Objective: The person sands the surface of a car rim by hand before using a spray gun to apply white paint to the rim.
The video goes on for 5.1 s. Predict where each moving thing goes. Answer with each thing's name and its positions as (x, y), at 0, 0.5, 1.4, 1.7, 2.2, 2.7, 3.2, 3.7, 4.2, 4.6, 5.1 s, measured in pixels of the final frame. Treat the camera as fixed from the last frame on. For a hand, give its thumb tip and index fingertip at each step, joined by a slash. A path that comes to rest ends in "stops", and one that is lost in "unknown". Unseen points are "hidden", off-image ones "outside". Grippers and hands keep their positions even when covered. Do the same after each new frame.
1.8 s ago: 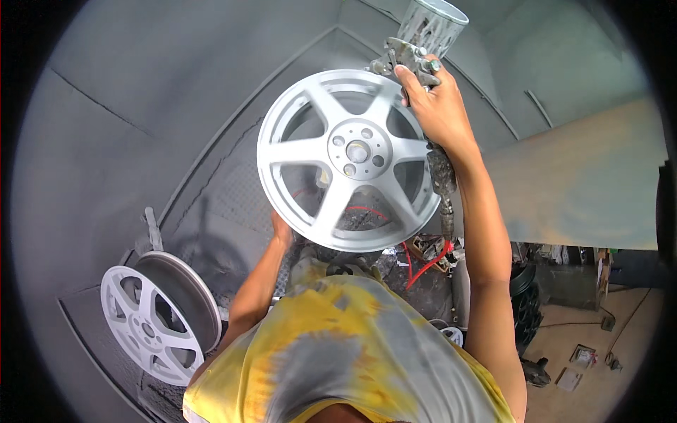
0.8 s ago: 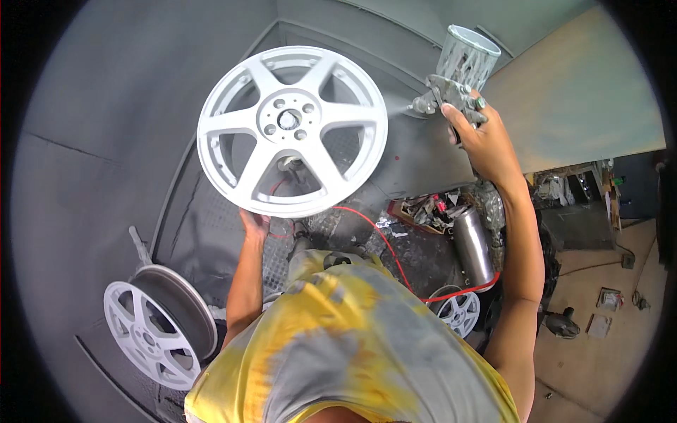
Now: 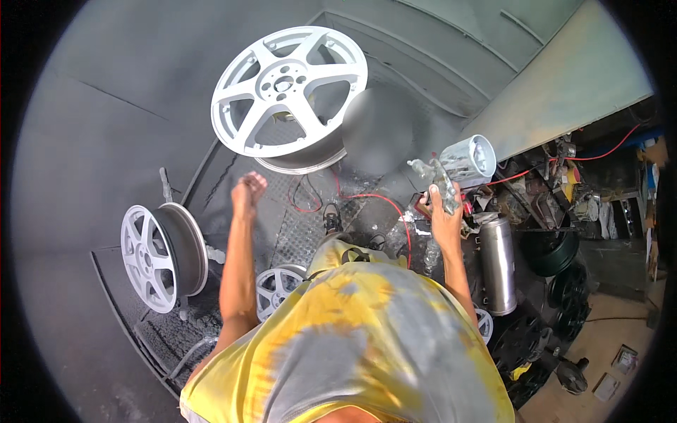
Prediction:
white six-spoke car rim: (288, 95) (283, 98) (276, 104) (273, 107) (273, 108) (269, 112) (271, 118) (270, 121) (266, 125) (261, 124) (257, 127)
paint spray gun with cup: (445, 177) (402, 203) (409, 198) (408, 207) (425, 198) (380, 205) (346, 225) (348, 228) (358, 226) (330, 226) (319, 233)
left hand: (246, 176)/(256, 173) (208, 126)/(217, 144) (198, 76)/(202, 92) (203, 72)/(202, 90) (197, 97)/(194, 123) (199, 85)/(197, 111) (226, 61)/(218, 79) (255, 44)/(246, 49) (280, 38)/(273, 47) (291, 43)/(282, 47) (303, 59)/(309, 58)
right hand: (433, 188)/(433, 185) (395, 223)/(395, 213) (395, 219)/(396, 207) (392, 223)/(394, 217) (409, 210)/(412, 204) (366, 222)/(372, 215) (334, 237)/(343, 232) (332, 240)/(340, 236) (337, 233)/(347, 229) (314, 237)/(327, 234) (307, 246)/(313, 243)

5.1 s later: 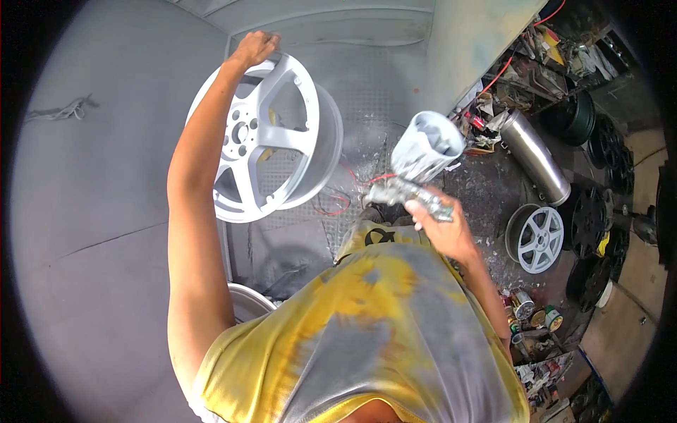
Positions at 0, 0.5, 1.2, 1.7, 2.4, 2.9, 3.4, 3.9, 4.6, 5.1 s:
white six-spoke car rim: (258, 135) (261, 131) (262, 115) stops
paint spray gun with cup: (410, 185) (441, 152) (457, 152) (497, 95) (463, 70) (370, 301) outside outside outside outside
left hand: (275, 39)/(278, 39) (317, 54)/(307, 61) (351, 70)/(334, 78) (341, 82)/(337, 105) (420, 237)/(415, 239) (449, 276)/(432, 254) (375, 395)/(378, 392) (403, 419)/(408, 418) outside (289, 352)/(299, 341)
right hand: (408, 205)/(407, 201) (428, 178)/(430, 171) (437, 178)/(433, 172) (474, 119)/(470, 117) (456, 80)/(452, 83) (381, 250)/(374, 241) outside (399, 337)/(391, 330) (424, 264)/(417, 253) (429, 196)/(429, 192)

